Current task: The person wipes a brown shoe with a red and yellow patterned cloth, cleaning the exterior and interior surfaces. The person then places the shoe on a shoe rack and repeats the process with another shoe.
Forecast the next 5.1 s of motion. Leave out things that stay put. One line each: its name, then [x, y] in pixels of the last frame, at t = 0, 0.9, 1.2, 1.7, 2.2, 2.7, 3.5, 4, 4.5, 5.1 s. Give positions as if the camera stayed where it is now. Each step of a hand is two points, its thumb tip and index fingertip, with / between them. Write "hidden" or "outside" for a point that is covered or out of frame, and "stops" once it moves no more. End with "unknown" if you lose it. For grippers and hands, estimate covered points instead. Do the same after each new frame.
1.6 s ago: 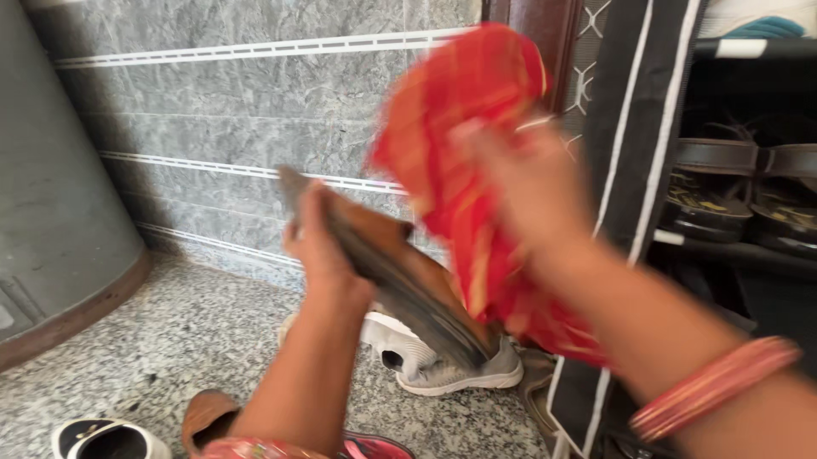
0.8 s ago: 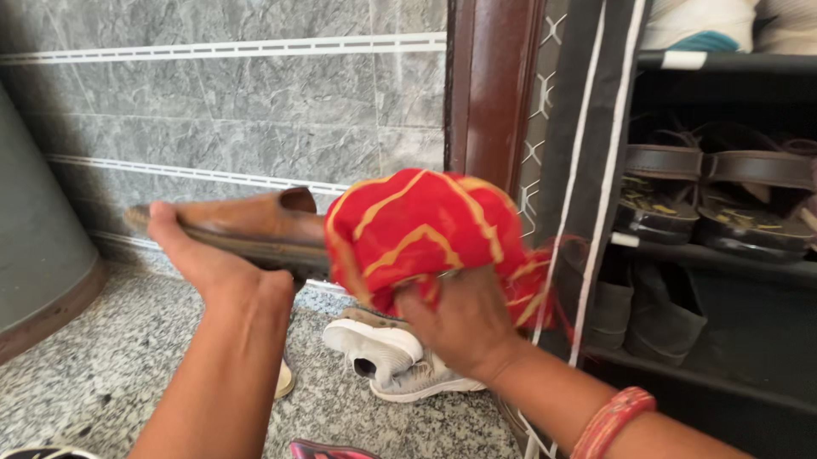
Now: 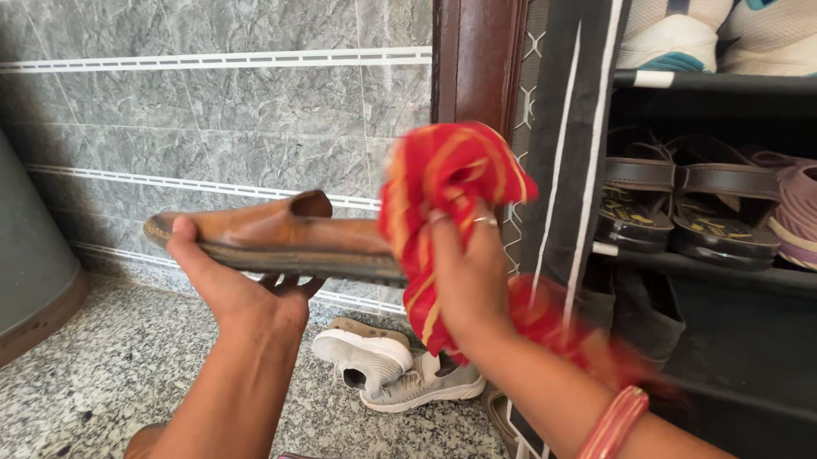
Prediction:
red and yellow patterned cloth: [447, 204] [466, 269] [492, 248] [387, 222] [463, 174] [496, 195] [431, 169] [380, 254] [461, 168] [553, 275]
brown leather loafer: [287, 238] [396, 224] [384, 270] [376, 358] [438, 340] [452, 339] [378, 290] [321, 269] [280, 261] [460, 277]
left hand: [175, 232]/[232, 233] [405, 226]/[350, 210] [339, 235]/[327, 222] [369, 228]/[374, 212] [433, 268]/[426, 217] [441, 296]/[435, 257] [363, 246]/[356, 222] [277, 212]/[291, 222] [169, 210]/[252, 195] [410, 199]/[479, 230]
right hand: [439, 213]/[439, 199] [468, 249]/[473, 222] [498, 197]/[493, 193] [386, 283]/[413, 222] [461, 174]/[472, 161] [488, 166]/[488, 174] [424, 197]/[436, 190] [386, 300]/[393, 263] [463, 132]/[439, 174] [397, 240]/[384, 237]

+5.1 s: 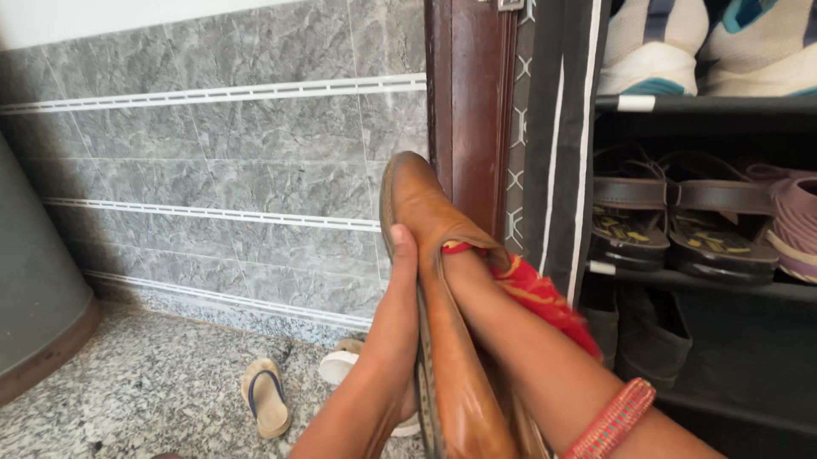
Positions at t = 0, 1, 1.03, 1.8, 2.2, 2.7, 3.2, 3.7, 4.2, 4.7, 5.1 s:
red and yellow patterned cloth: [543, 300] [521, 280] [517, 283] [368, 324] [475, 324] [457, 368] [445, 351] [435, 209] [369, 301] [432, 307] [424, 307]
brown leather loafer: [447, 306] [437, 320] [438, 321] [315, 276] [366, 320] [296, 273] [341, 281] [388, 351] [340, 251] [404, 363] [397, 376]
left hand: [394, 234]/[467, 258] [384, 237]/[450, 264] [384, 237]/[452, 263] [275, 224]/[329, 230] [342, 247]/[379, 262] [285, 236]/[247, 221] [367, 268]/[306, 231] [384, 253]/[396, 255] [386, 268]/[410, 270] [392, 256]/[414, 258] [393, 271]/[388, 253]
right hand: [388, 269]/[375, 266] [409, 244]/[389, 259] [407, 244]/[389, 258] [380, 396]/[341, 381] [416, 328]/[402, 285] [444, 326]/[422, 328] [462, 264]/[433, 271] [413, 209]/[412, 202] [316, 324]/[316, 292] [405, 215]/[395, 205] [392, 256]/[394, 227]

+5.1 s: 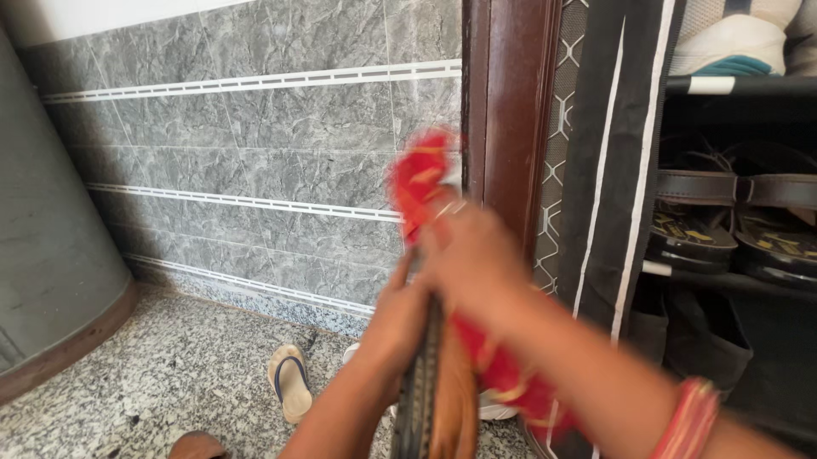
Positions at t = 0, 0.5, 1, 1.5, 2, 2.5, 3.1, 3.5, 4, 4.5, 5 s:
red and yellow patterned cloth: [466, 300] [432, 261] [450, 322] [390, 265] [480, 326] [499, 281] [521, 289] [437, 319] [381, 217] [489, 230] [412, 287]
brown leather loafer: [437, 370] [380, 315] [402, 310] [306, 280] [361, 273] [327, 290] [423, 332] [434, 280] [426, 325] [402, 318] [328, 263]
left hand: [435, 262]/[428, 243] [354, 259]/[336, 260] [384, 250]/[352, 259] [230, 277]/[282, 252] [281, 239]/[323, 235] [303, 263]/[301, 261] [420, 292]/[406, 255] [402, 278]/[396, 261] [390, 283]/[386, 271] [375, 283]/[376, 253] [315, 240]/[319, 231]
right hand: [433, 246]/[435, 216] [415, 357]/[399, 328] [399, 269]/[400, 258] [384, 286]/[378, 264] [425, 218]/[402, 216] [485, 187]/[492, 167] [485, 185]/[491, 163] [347, 289]/[332, 258] [377, 265]/[373, 243] [475, 187]/[515, 160] [401, 309]/[430, 249]

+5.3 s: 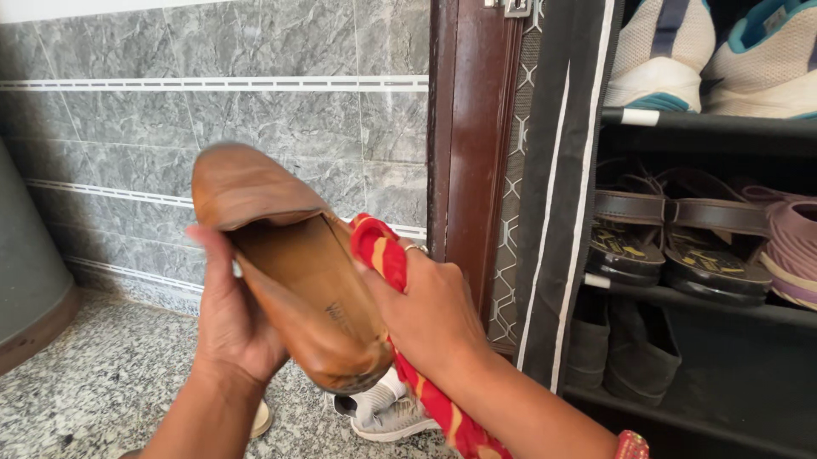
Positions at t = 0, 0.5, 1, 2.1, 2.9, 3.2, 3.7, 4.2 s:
red and yellow patterned cloth: [389, 280] [353, 255] [515, 368] [375, 408] [386, 386] [411, 391] [440, 358] outside
brown leather loafer: [294, 265] [341, 287] [459, 319] [246, 267] [252, 273] [336, 309] [330, 282] [811, 260]
left hand: [201, 232]/[282, 206] [290, 224]/[362, 223] [403, 240]/[435, 257] [180, 222]/[233, 212] [213, 226]/[237, 220] [367, 289]/[313, 246] [284, 224]/[306, 230] [584, 249]/[642, 319]
right hand: [367, 268]/[395, 277] [361, 305]/[326, 263] [403, 257]/[396, 246] [320, 371]/[288, 351] [374, 370]/[339, 356] [377, 314]/[361, 289] [381, 281]/[366, 273] outside

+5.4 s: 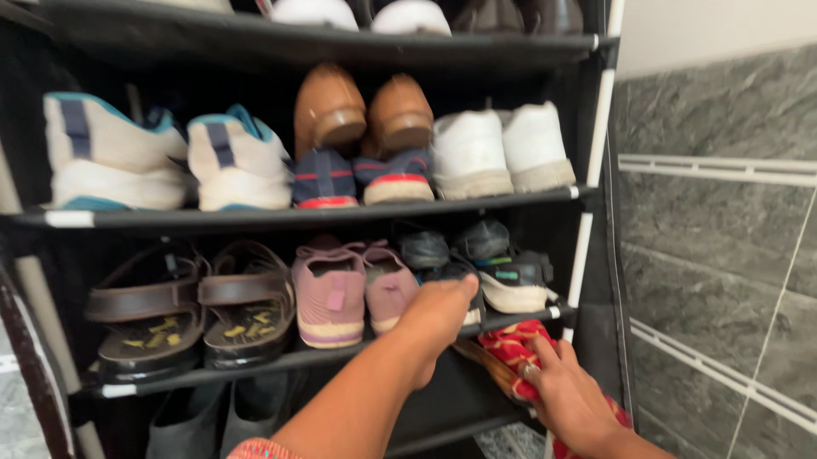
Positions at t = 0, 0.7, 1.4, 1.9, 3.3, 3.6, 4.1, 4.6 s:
red and yellow patterned cloth: [523, 357] [547, 397] [454, 342] outside outside outside outside outside
left hand: [473, 277]/[475, 290] [464, 294]/[455, 305] [235, 265]/[257, 303] outside outside unknown
right hand: [543, 405]/[518, 371] [525, 417]/[522, 379] [310, 297]/[306, 266] outside outside outside outside outside

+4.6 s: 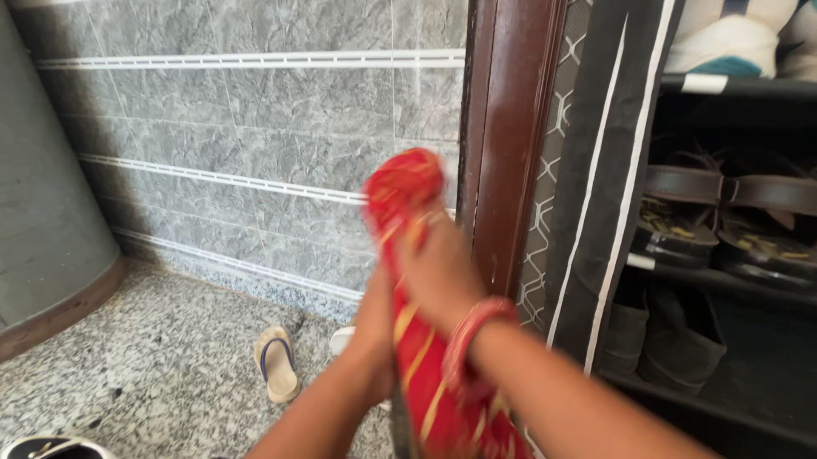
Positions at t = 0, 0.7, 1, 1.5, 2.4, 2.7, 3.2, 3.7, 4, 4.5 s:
red and yellow patterned cloth: [421, 306] [488, 309] [499, 368] [468, 385] [395, 308] [396, 283] [488, 286] [421, 322] [461, 295] [420, 264]
brown leather loafer: [402, 414] [457, 408] [417, 274] [355, 246] [347, 255] [307, 247] [377, 267] [352, 261] [408, 298] [376, 375]
left hand: [389, 258]/[435, 270] [446, 260]/[476, 271] [370, 206]/[401, 218] [342, 218]/[340, 211] [315, 208]/[368, 203] [246, 256]/[301, 233] [288, 228]/[341, 211] [301, 216]/[351, 203] [366, 210]/[425, 221] [382, 249]/[414, 251]
right hand: [414, 223]/[415, 231] [495, 182]/[479, 207] [447, 242]/[446, 271] [426, 295]/[439, 297] [367, 275]/[361, 228] [406, 266]/[415, 225] [532, 167]/[507, 175] [431, 264]/[418, 267] [479, 197]/[438, 215] [363, 260]/[364, 242]

